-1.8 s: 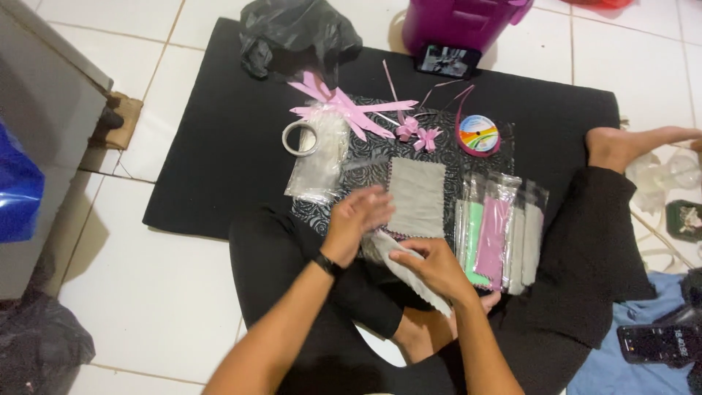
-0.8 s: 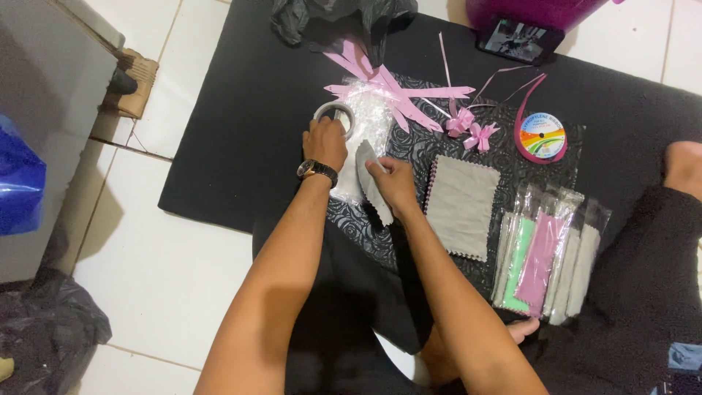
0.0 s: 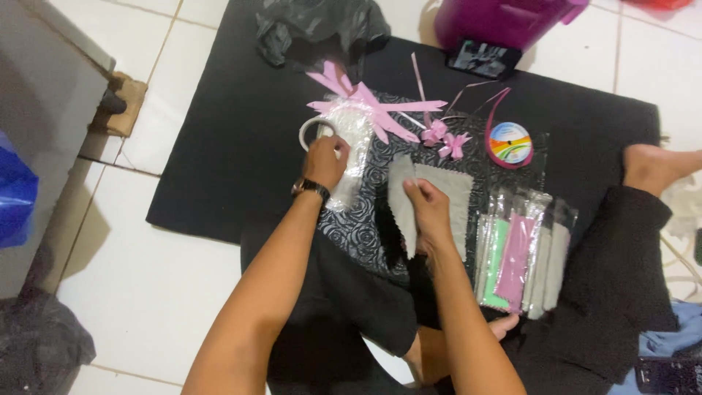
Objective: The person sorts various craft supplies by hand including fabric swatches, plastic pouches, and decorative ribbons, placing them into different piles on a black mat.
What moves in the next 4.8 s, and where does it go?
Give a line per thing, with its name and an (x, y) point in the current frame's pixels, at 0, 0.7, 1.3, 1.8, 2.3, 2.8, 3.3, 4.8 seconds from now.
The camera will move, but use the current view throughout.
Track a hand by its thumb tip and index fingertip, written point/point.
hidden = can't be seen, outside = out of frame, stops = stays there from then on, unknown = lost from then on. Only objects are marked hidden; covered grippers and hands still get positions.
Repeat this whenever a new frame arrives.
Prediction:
pink and grey fabric swatch: (404, 203) (443, 238) (445, 225) (453, 218) (445, 215) (448, 217) (448, 213) (459, 230)
left hand: (345, 148)/(347, 150) (443, 223)/(432, 214) (448, 237)/(438, 219) (429, 209)/(424, 192) (423, 219)/(412, 202) (430, 193)/(419, 173) (442, 197)/(450, 179) (484, 346)/(467, 349)
right hand: (404, 182)/(401, 185) (453, 230)/(455, 228) (451, 232)/(446, 231) (470, 218)/(467, 214) (463, 219)/(468, 216) (469, 190)/(479, 179) (447, 199)/(452, 182) (573, 276)/(566, 269)

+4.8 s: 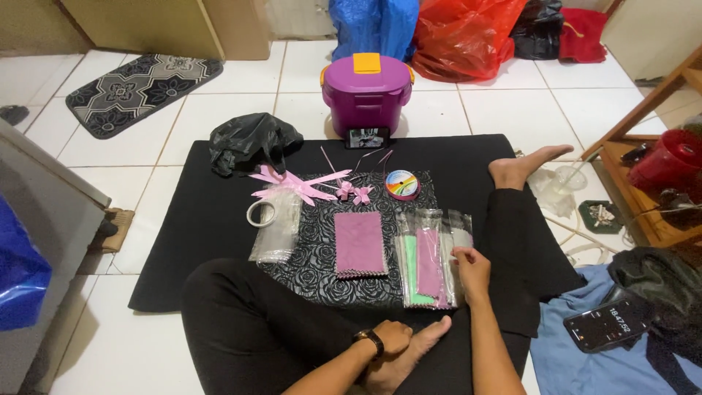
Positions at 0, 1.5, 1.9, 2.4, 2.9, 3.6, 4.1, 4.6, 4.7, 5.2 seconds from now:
pink and grey fabric swatch: hidden hidden hidden (452, 243) (460, 245) (458, 248) (465, 250) (459, 252) (458, 253) (443, 256)
clear plastic pouch: hidden hidden hidden (452, 240) (462, 239) (460, 243) (467, 244) (461, 247) (459, 247) (443, 253)
left hand: (410, 329)/(405, 343) (414, 329)/(404, 348) (413, 320)/(403, 344) (429, 318)/(437, 331) (418, 319)/(419, 335) (417, 330)/(402, 353) (410, 380)/(423, 340) (335, 273)/(351, 284) (335, 277)/(346, 283) (369, 303)/(377, 296)
right hand: (458, 253)/(453, 250) (411, 271)/(421, 243) (399, 279)/(402, 261) (449, 252)/(472, 239) (458, 255)/(462, 251) (460, 247)/(473, 265) (467, 248)/(468, 254) (462, 251)/(464, 253) (461, 253)/(463, 254) (442, 260)/(460, 253)

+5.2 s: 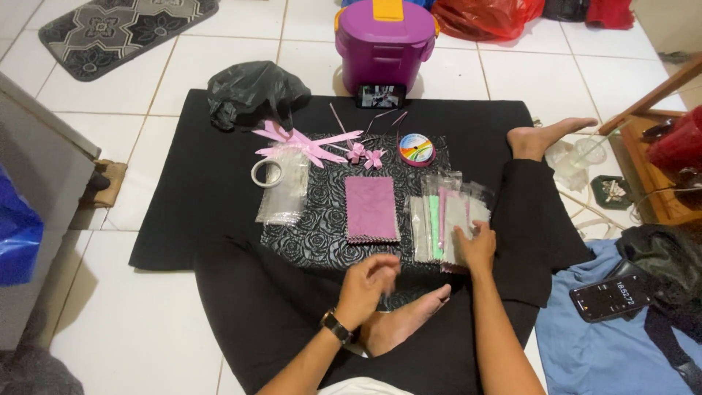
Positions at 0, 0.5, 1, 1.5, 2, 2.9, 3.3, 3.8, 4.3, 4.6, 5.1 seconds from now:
pink and grey fabric swatch: (456, 225) (453, 228) (371, 282) (376, 286) (378, 287) (426, 218) (463, 199) (343, 255) (313, 214) (316, 216) (310, 215)
clear plastic pouch: (456, 222) (456, 221) (370, 281) (381, 282) (382, 286) (370, 277) (334, 261) (303, 195) (285, 167) (288, 181) (288, 177)
left hand: (391, 269)/(399, 263) (404, 315)/(406, 312) (385, 268)/(378, 270) (386, 294)/(377, 291) (383, 299)/(378, 293) (366, 284)/(373, 282) (336, 248)/(352, 249) (304, 191)/(314, 181) (265, 170)/(266, 165) (278, 184)/(274, 180) (277, 176)/(275, 176)
right hand: (456, 228)/(473, 223) (458, 226)/(461, 229) (419, 249)/(418, 241) (416, 256)/(405, 258) (392, 274)/(380, 272) (446, 211)/(444, 191) (485, 179)/(479, 163) (323, 240)/(325, 235) (299, 193)/(303, 194) stops

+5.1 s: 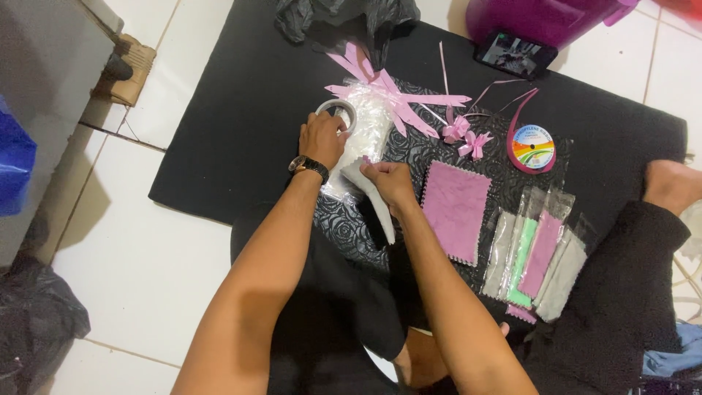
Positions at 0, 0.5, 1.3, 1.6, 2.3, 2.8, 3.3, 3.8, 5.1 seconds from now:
pink and grey fabric swatch: (372, 197) (394, 221) (473, 242) (471, 255) (469, 255) (443, 249) (449, 211) stops
pink and grey fabric swatch: (560, 274) (560, 274) (560, 274) (560, 274) (560, 274) (560, 274) (560, 274) (560, 274) (563, 254)
clear plastic pouch: (563, 269) (563, 269) (563, 269) (563, 269) (563, 269) (563, 269) (563, 269) (563, 269) (567, 247)
left hand: (346, 134)/(343, 132) (347, 135)/(346, 132) (482, 249)/(475, 234) (485, 253)/(477, 242) (492, 263)/(483, 245) (443, 227)/(441, 226) (439, 213)/(427, 202) (462, 232)/(458, 214) outside
right hand: (366, 170)/(366, 172) (394, 185)/(393, 187) (491, 248)/(492, 236) (512, 249)/(506, 240) (503, 242)/(501, 240) (489, 244)/(481, 247) (475, 216)/(477, 213) (490, 216)/(494, 212) (552, 252)/(560, 251)

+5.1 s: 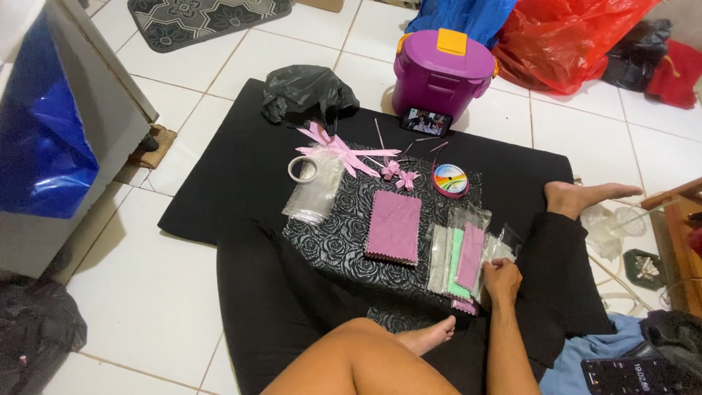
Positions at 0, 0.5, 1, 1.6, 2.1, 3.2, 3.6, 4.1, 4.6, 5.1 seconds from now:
pink and grey fabric swatch: (495, 263) (496, 266) (495, 267) (485, 271) (485, 277) stops
clear plastic pouch: (497, 258) (498, 261) (498, 263) (485, 265) (485, 271) stops
right hand: (486, 263)/(494, 263) (489, 266)/(491, 269) (490, 266)/(489, 271) (475, 262)/(478, 264) (478, 269)/(476, 271) (475, 260)/(474, 258) stops

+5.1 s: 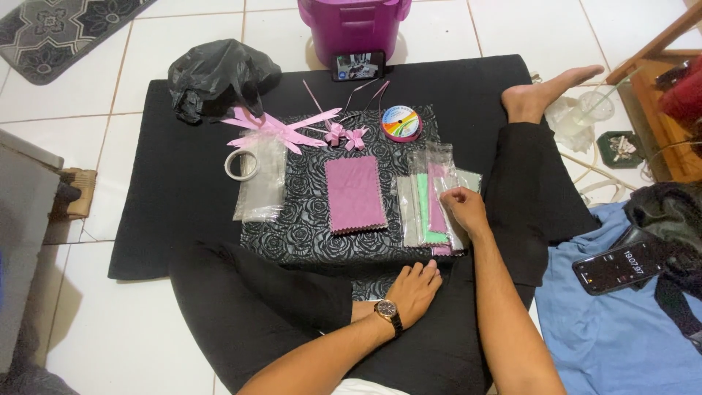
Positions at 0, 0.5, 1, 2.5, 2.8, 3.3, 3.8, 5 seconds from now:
pink and grey fabric swatch: (453, 212) (453, 212) (453, 212) (457, 212) (447, 202) (350, 269) (360, 273) (431, 220)
clear plastic pouch: (452, 206) (452, 206) (452, 207) (456, 206) (445, 195) (351, 265) (363, 269) (351, 258)
left hand: (429, 284)/(437, 276) (431, 284)/(438, 276) (428, 284)/(437, 275) (416, 301)/(431, 277) (407, 285)/(408, 287) (353, 255)/(352, 249) (369, 279)/(363, 272) (351, 255)/(355, 250)
right hand: (442, 195)/(442, 199) (443, 195)/(442, 199) (443, 196)/(442, 199) (451, 197)/(448, 200) (453, 206)/(454, 210) (379, 248)/(378, 241) (372, 250)/(363, 252) (420, 175)/(415, 174)

